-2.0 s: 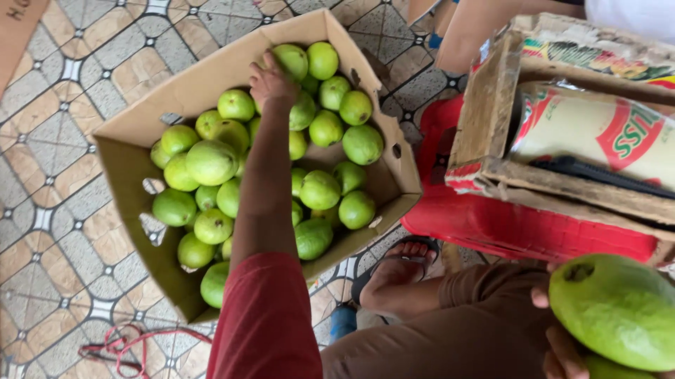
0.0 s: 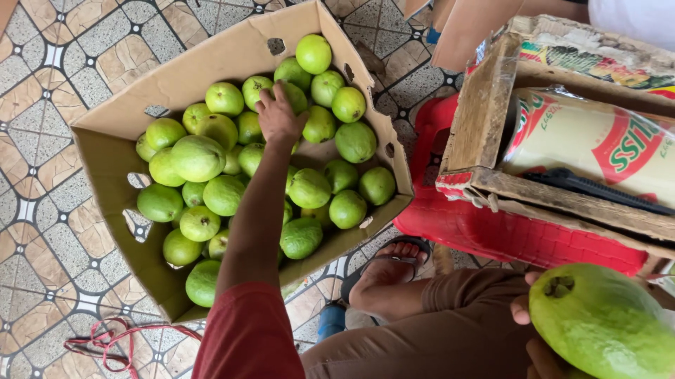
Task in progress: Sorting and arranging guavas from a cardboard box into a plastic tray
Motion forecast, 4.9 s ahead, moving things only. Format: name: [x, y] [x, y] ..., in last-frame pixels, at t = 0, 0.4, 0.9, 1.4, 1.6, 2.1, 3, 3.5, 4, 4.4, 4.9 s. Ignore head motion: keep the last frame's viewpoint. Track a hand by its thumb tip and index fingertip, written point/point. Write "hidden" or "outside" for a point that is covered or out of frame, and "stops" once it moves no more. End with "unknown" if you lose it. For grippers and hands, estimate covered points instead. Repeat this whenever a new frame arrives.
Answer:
large green guava: [601, 319] [616, 364] outside outside outside outside outside outside [444, 287] [311, 139] [289, 110]
light green guava: hidden outside outside outside outside outside outside outside outside outside [544, 334]
large pale green guava: [197, 158] [197, 158] [197, 158] [197, 158] [197, 158] [203, 158] [317, 148] [323, 169] stops
bumpy green guava: [291, 99] [310, 123] [371, 166] [373, 169] [362, 178] stops
left hand: [307, 115]/[277, 82] [303, 123]/[292, 110] [376, 169]/[357, 151] [382, 182]/[358, 150] [345, 193]/[333, 167] [233, 171]/[179, 146] [336, 170]/[312, 132] [392, 209]/[377, 176] [409, 236]/[458, 231] [300, 129]/[296, 120] [303, 104]/[274, 103]
right hand: outside/[633, 253] outside/[535, 300] outside/[543, 325] outside/[515, 347] outside/[489, 357] outside/[484, 351] outside/[495, 342] outside/[507, 304] [581, 370]/[476, 291] [645, 321]/[512, 297] [620, 330]/[510, 274]

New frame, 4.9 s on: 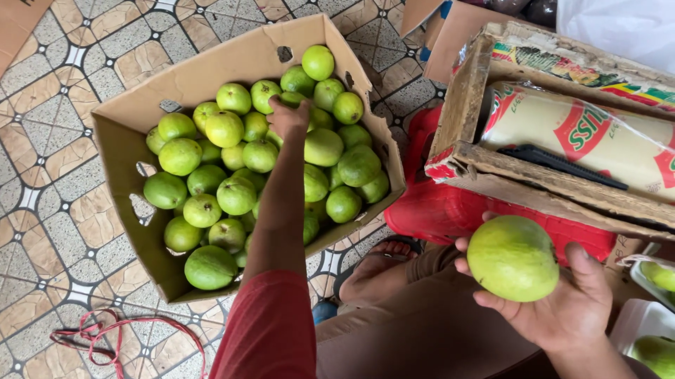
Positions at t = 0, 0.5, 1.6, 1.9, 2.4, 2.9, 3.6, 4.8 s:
light green guava: [513, 258] [505, 253] [333, 118] [323, 108] stops
round green guava: [260, 156] [260, 156] [260, 156] [260, 156] [263, 155] [281, 140] [404, 246] outside
left hand: [305, 100]/[278, 98] [298, 104]/[271, 97] [351, 127]/[318, 106] [339, 115]/[305, 102] [269, 167]/[266, 143] [283, 140]/[266, 123] [396, 278]/[404, 213] outside/[660, 306]
right hand: [575, 249]/[486, 221] [566, 249]/[483, 224] [552, 278]/[468, 228] [548, 277]/[469, 234] [553, 288]/[472, 243] [559, 293]/[479, 246] [449, 251]/[421, 209] outside

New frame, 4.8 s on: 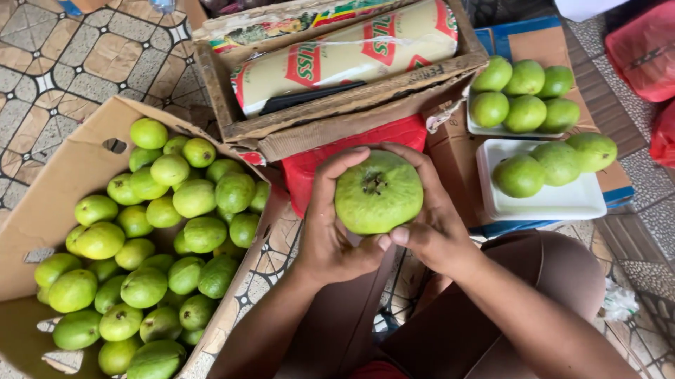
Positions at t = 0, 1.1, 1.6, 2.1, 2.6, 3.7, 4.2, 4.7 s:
round green guava: [379, 192] outside outside outside [650, 198] [623, 201] [627, 202] hidden
green guava: [518, 176] hidden hidden [556, 190] [527, 186] [532, 193] [532, 193] [531, 187]
pale green guava: [556, 163] [556, 163] [556, 163] [556, 163] [556, 163] [568, 172] [563, 175] [557, 170]
left hand: [383, 236]/[355, 151] [608, 242]/[644, 157] [646, 247]/outside [561, 202]/[589, 149] [532, 203]/[531, 151] [584, 191]/[550, 158] [570, 173]/[548, 148] [525, 205]/[530, 156]
right hand: [399, 232]/[392, 139] [624, 234]/[660, 166] [668, 237]/outside [644, 187]/outside [597, 198]/[630, 184] [569, 204]/[600, 193] [575, 192]/[612, 171] [550, 175]/[571, 140]

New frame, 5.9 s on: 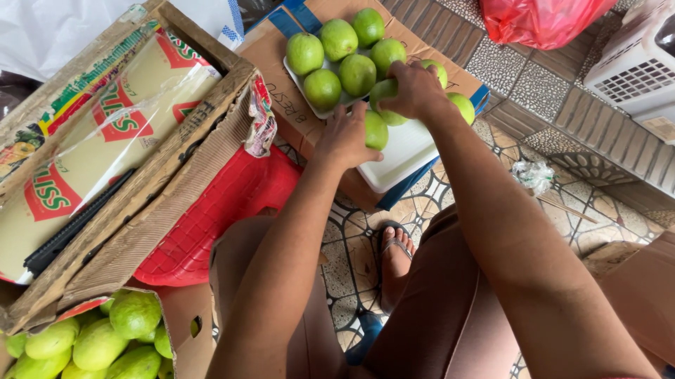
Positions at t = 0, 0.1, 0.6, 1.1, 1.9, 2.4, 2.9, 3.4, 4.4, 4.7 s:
green guava: [372, 132] [373, 132] [376, 138] hidden hidden hidden hidden [359, 138] stops
green guava: [432, 74] [432, 74] [432, 74] [417, 81] [420, 79] [424, 82] [423, 84] [419, 82] [419, 82] hidden
left hand: [384, 159]/[363, 110] [387, 155]/[362, 110] [395, 139]/[374, 92] [393, 131]/[383, 87] [390, 131]/[384, 85] [391, 130]/[387, 85] [393, 129]/[383, 85] [351, 89]/[340, 100] [291, 223]/[285, 217] [233, 275]/[223, 245]
right hand: [379, 105]/[388, 79] [377, 99]/[385, 79] [443, 64]/[451, 62] [398, 80]/[426, 68] [404, 79]/[418, 60] [416, 88]/[419, 62] [409, 63]/[426, 47] [471, 22]/[466, 33] [253, 117]/[218, 116] [154, 260]/[132, 263]

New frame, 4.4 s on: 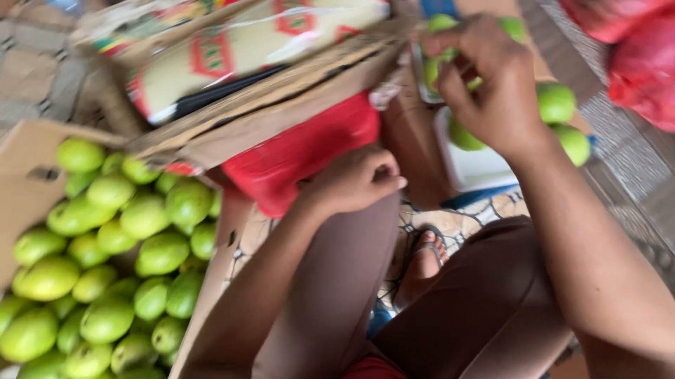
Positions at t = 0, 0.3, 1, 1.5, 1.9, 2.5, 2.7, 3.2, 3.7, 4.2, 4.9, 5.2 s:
light green guava: [111, 191] [111, 191] [111, 191] [108, 191] [111, 184] [117, 240] [111, 248] [108, 253] [123, 243] [131, 241] [81, 246] [116, 261]
left hand: [400, 181]/[394, 174] [345, 201]/[340, 173] [214, 240]/[216, 253] [143, 189]/[96, 191] [131, 180]/[88, 181] [125, 270]/[92, 218] [129, 280]/[86, 223] [111, 288]/[84, 223] [64, 255]/[109, 207] [117, 267]/[122, 200] [103, 239]/[58, 247] [138, 254]/[95, 261]
right hand: [453, 66]/[427, 53] [302, 156]/[283, 150] [254, 233]/[240, 226] [155, 258]/[139, 248] [188, 235]/[181, 229] [132, 270]/[90, 199] [125, 281]/[81, 212] [130, 285]/[88, 213] [136, 293]/[87, 204] [155, 287]/[114, 203] [167, 245]/[136, 187] [170, 244]/[139, 194]

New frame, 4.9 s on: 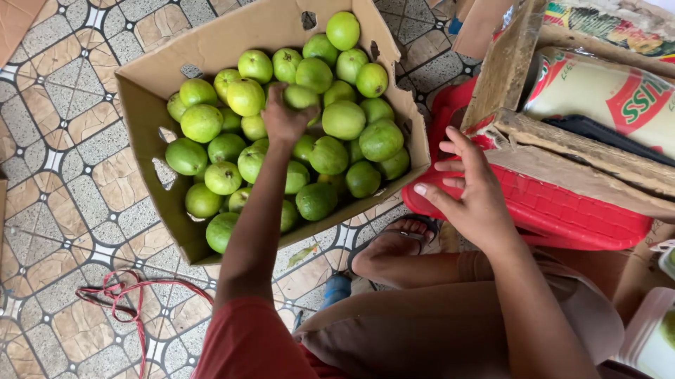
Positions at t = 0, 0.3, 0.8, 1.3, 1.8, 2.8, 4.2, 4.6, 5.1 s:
light green guava: [301, 99] [289, 123] stops
bumpy green guava: [381, 140] [381, 140] [381, 140] [381, 140] [381, 140] [393, 135] [355, 50] [350, 53] [350, 53]
ridged green guava: [328, 155] [328, 155] [328, 155] [332, 153] [290, 81] stops
left hand: [317, 108]/[287, 85] [305, 132]/[277, 109] [335, 144]/[309, 118] [343, 174]/[321, 136] [307, 98]/[269, 67] [397, 163]/[394, 117] [363, 92]/[370, 80] [374, 143]/[371, 140] [372, 192]/[377, 163]
right hand: [421, 187]/[451, 128] [418, 187]/[440, 133] [417, 186]/[432, 138] [419, 185]/[427, 142] [423, 180]/[426, 144] [433, 180]/[431, 154] [436, 176]/[435, 148] [435, 177]/[432, 150] [431, 180]/[426, 152]

